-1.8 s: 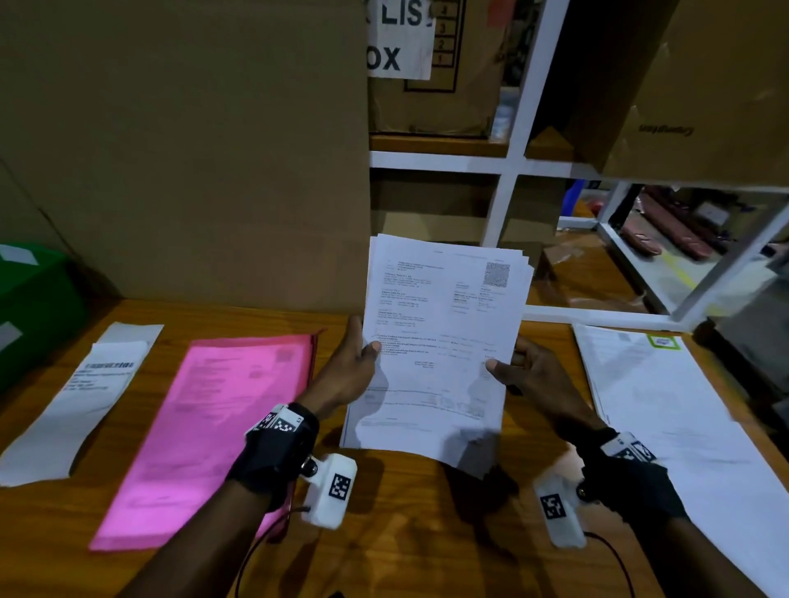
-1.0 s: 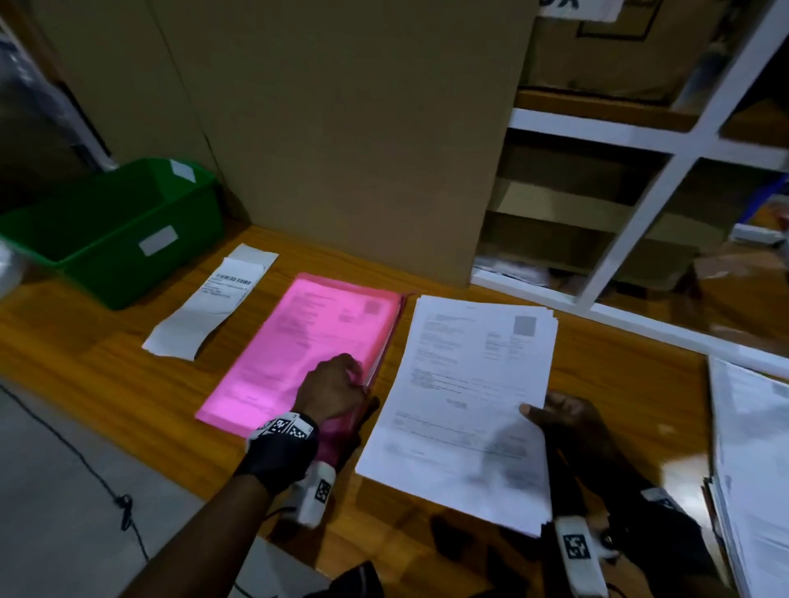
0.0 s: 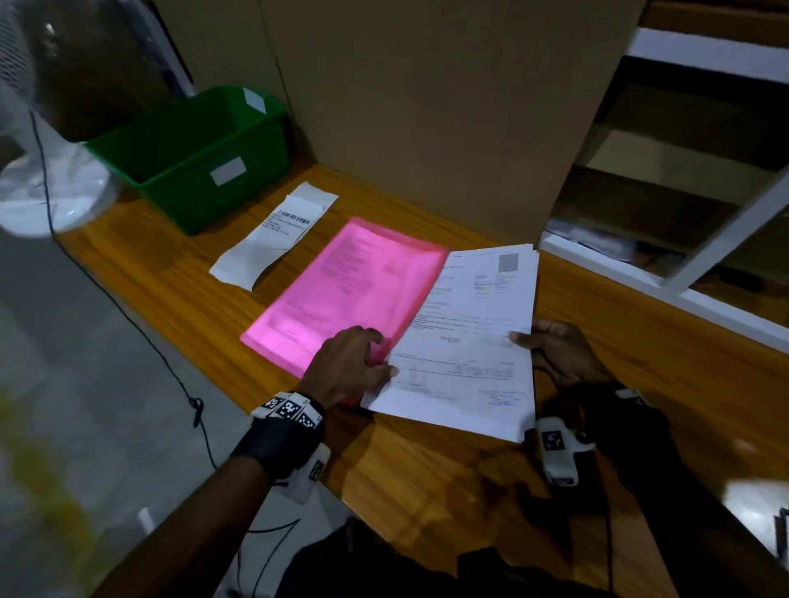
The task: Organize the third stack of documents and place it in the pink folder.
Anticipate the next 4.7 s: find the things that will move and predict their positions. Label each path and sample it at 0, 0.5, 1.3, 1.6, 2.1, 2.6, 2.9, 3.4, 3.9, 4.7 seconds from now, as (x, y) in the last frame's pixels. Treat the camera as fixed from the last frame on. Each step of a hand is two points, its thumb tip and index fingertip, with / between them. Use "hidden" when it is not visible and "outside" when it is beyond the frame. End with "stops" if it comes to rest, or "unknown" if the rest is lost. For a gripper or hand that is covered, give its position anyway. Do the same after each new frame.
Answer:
pink plastic folder: (349, 302) (339, 302) (332, 296) (335, 299) (325, 295) (314, 291) (321, 292) (324, 296) (330, 304) (352, 319)
white document stack with QR code: (462, 342) (451, 329) (447, 313) (447, 312) (417, 317) (400, 310) (388, 312) (388, 313) (398, 310) (423, 334)
left hand: (397, 369)/(382, 340) (376, 368)/(381, 349) (363, 358)/(362, 348) (373, 365)/(373, 351) (363, 349)/(359, 359) (346, 338)/(352, 346) (355, 318)/(353, 335) (365, 320)/(366, 331) (366, 322)/(372, 328) (388, 344)/(399, 344)
right hand: (510, 337)/(507, 325) (491, 325)/(491, 312) (492, 313)/(492, 304) (489, 311)/(490, 301) (458, 315)/(458, 304) (438, 312)/(440, 302) (420, 314)/(418, 304) (408, 315)/(409, 315) (424, 313)/(420, 304) (445, 315)/(437, 316)

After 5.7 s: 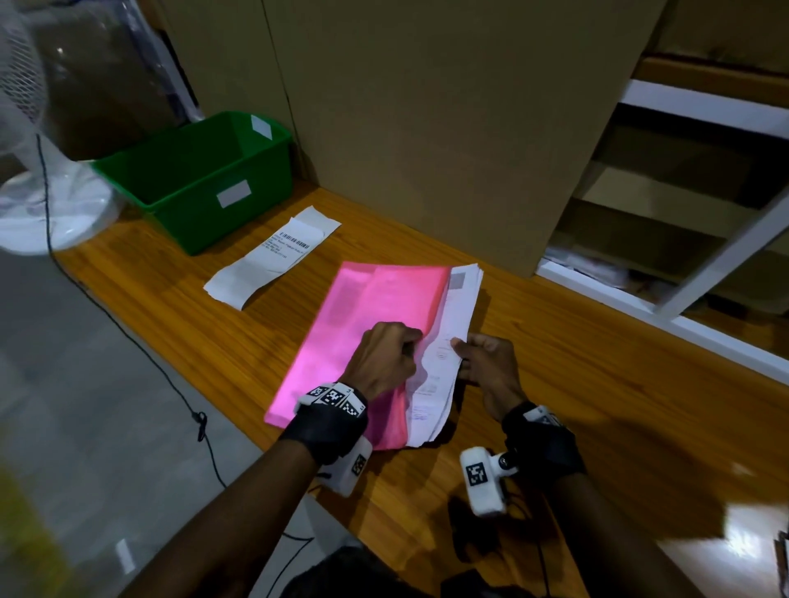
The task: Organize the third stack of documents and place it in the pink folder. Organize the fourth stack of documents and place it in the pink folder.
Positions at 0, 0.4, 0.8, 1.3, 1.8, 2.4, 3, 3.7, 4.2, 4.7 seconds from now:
pink plastic folder: (365, 351) (362, 355) (388, 353) (400, 365) (406, 386) (394, 370) (377, 364) stops
white document stack with QR code: (433, 354) (427, 354) (450, 356) (471, 366) (412, 386) hidden hidden hidden hidden hidden
left hand: (397, 358)/(399, 360) (392, 351)/(404, 349) (401, 356)/(419, 353) (386, 326)/(374, 326) (364, 346)/(338, 319) (362, 332)/(342, 298) (566, 411)/(569, 351) outside outside outside
right hand: (452, 341)/(446, 337) (453, 341)/(448, 335) (480, 346)/(474, 341) (478, 346)/(473, 344) (471, 368)/(455, 357) (466, 364)/(464, 354) (686, 462)/(681, 461) outside outside outside

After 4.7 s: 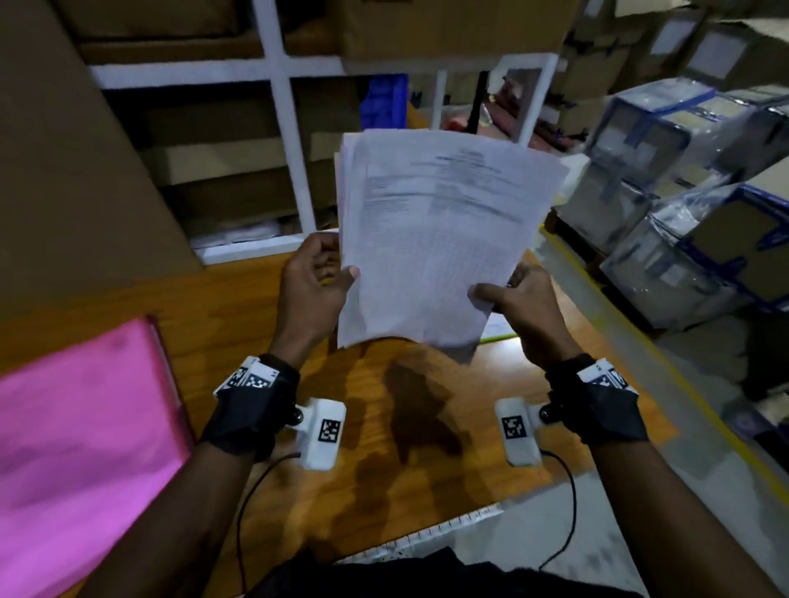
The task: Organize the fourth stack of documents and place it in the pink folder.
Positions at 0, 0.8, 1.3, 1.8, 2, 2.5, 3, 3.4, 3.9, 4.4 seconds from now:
pink plastic folder: (80, 444) (80, 444) (80, 444) (80, 444) (80, 444) (80, 444) (80, 444) (80, 444) (80, 444) (88, 461)
white document stack with printed tables: (438, 237) (327, 287) (250, 242) (261, 252) (261, 231) (285, 276) (253, 280) (226, 288) (285, 312) (253, 377)
left hand: (359, 267)/(350, 243) (266, 303)/(264, 284) (236, 289)/(234, 280) (177, 265)/(174, 246) (172, 247)/(167, 224) (207, 281)/(207, 268) (193, 252)/(196, 238) (188, 235)/(193, 226) (179, 352)/(143, 345) (118, 425)/(110, 435)
right hand: (476, 291)/(479, 264) (368, 324)/(382, 301) (346, 293)/(349, 278) (365, 268)/(362, 247) (367, 252)/(364, 233) (375, 285)/(380, 267) (349, 251)/(345, 228) (286, 261)/(287, 261) (335, 289)/(330, 284) (308, 343)/(300, 342)

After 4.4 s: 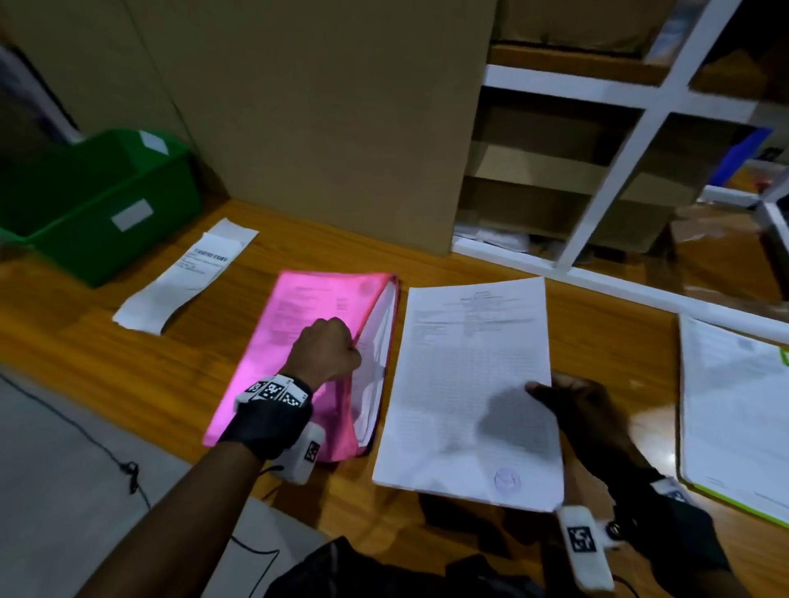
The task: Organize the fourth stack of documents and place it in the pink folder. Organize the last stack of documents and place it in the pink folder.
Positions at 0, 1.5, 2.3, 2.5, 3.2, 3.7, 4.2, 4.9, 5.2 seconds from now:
white document stack with printed tables: (472, 388) (419, 365) (395, 370) (390, 373) (376, 368) (380, 375) hidden hidden hidden
document stack with green logo and border: (743, 413) (743, 413) (743, 413) (743, 413) (743, 413) (743, 413) (743, 413) outside outside
left hand: (352, 357)/(343, 360) (330, 455)/(324, 457) (350, 437)/(354, 420) (347, 436)/(348, 419) (254, 395)/(241, 379) (258, 388)/(246, 378) (444, 360)/(437, 329) (695, 414)/(658, 386) (707, 406)/(689, 378)
right hand: (531, 385)/(523, 379) (451, 361)/(448, 356) (397, 381)/(395, 372) (387, 380)/(386, 375) (375, 382)/(377, 376) (374, 375)/(372, 369) (571, 377)/(561, 376) outside outside

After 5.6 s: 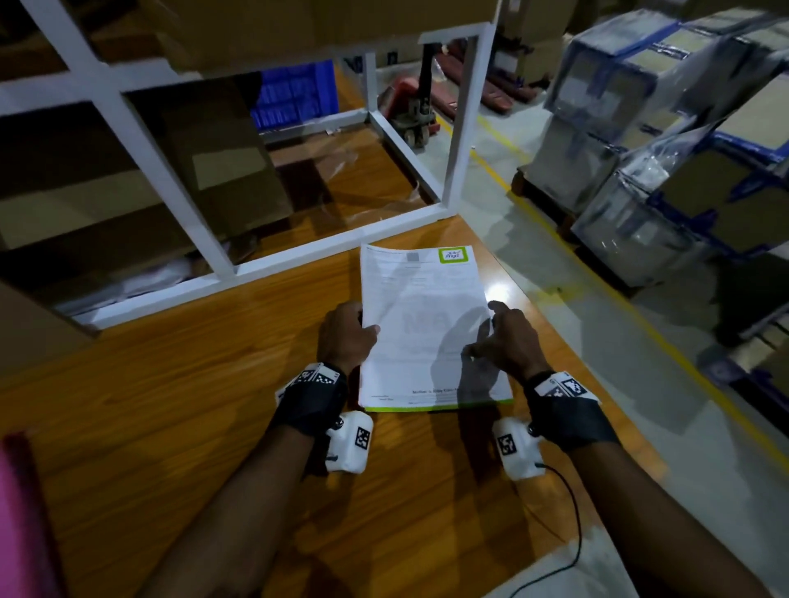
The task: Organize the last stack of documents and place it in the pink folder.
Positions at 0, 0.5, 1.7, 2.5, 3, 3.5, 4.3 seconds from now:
document stack with green logo and border: (429, 324) (393, 394) (255, 324) (156, 317) (182, 333) (196, 355) (188, 360)
left hand: (379, 325)/(376, 312) (336, 387)/(326, 385) (162, 377)/(156, 341) (97, 389)/(94, 373) outside (54, 403)/(47, 383) (48, 381)/(37, 363)
right hand: (461, 355)/(484, 315) (450, 384)/(446, 379) (313, 351)/(307, 334) (294, 365)/(295, 345) (276, 344)/(274, 320) (267, 350)/(270, 332) (270, 323)/(265, 293)

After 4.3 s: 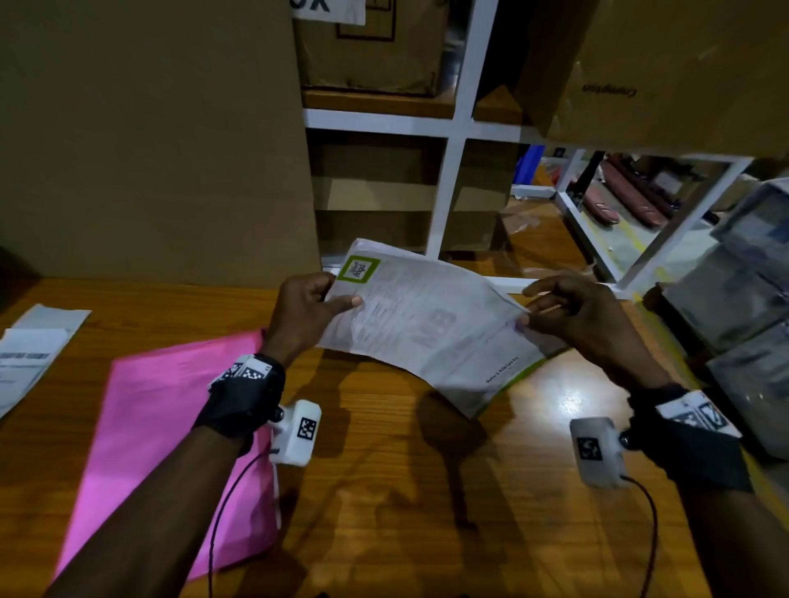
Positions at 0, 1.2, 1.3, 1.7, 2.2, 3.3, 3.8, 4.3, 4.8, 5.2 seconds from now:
pink plastic folder: (175, 454) (167, 457) (168, 457) (161, 456) (153, 458) (155, 463) (149, 469) (151, 466) (146, 471) (147, 473)
document stack with green logo and border: (438, 323) (374, 406) (370, 413) (353, 418) (355, 419) (304, 395) (295, 397) (305, 403) (297, 395) (295, 411)
left hand: (357, 299)/(353, 286) (256, 436)/(244, 433) (246, 438)/(245, 438) (230, 431)/(234, 439) (220, 425)/(232, 429) (267, 528)/(239, 497) (243, 535)/(242, 517) (242, 531)/(236, 510) (241, 534)/(237, 539) (206, 539)/(205, 508)
right hand: (522, 319)/(525, 296) (414, 392)/(406, 393) (407, 395)/(401, 397) (384, 393)/(377, 390) (376, 386)/(368, 385) (331, 377)/(329, 366) (327, 375)/(325, 368) (331, 394)/(322, 378) (327, 388)/(324, 376) (319, 411)/(316, 395)

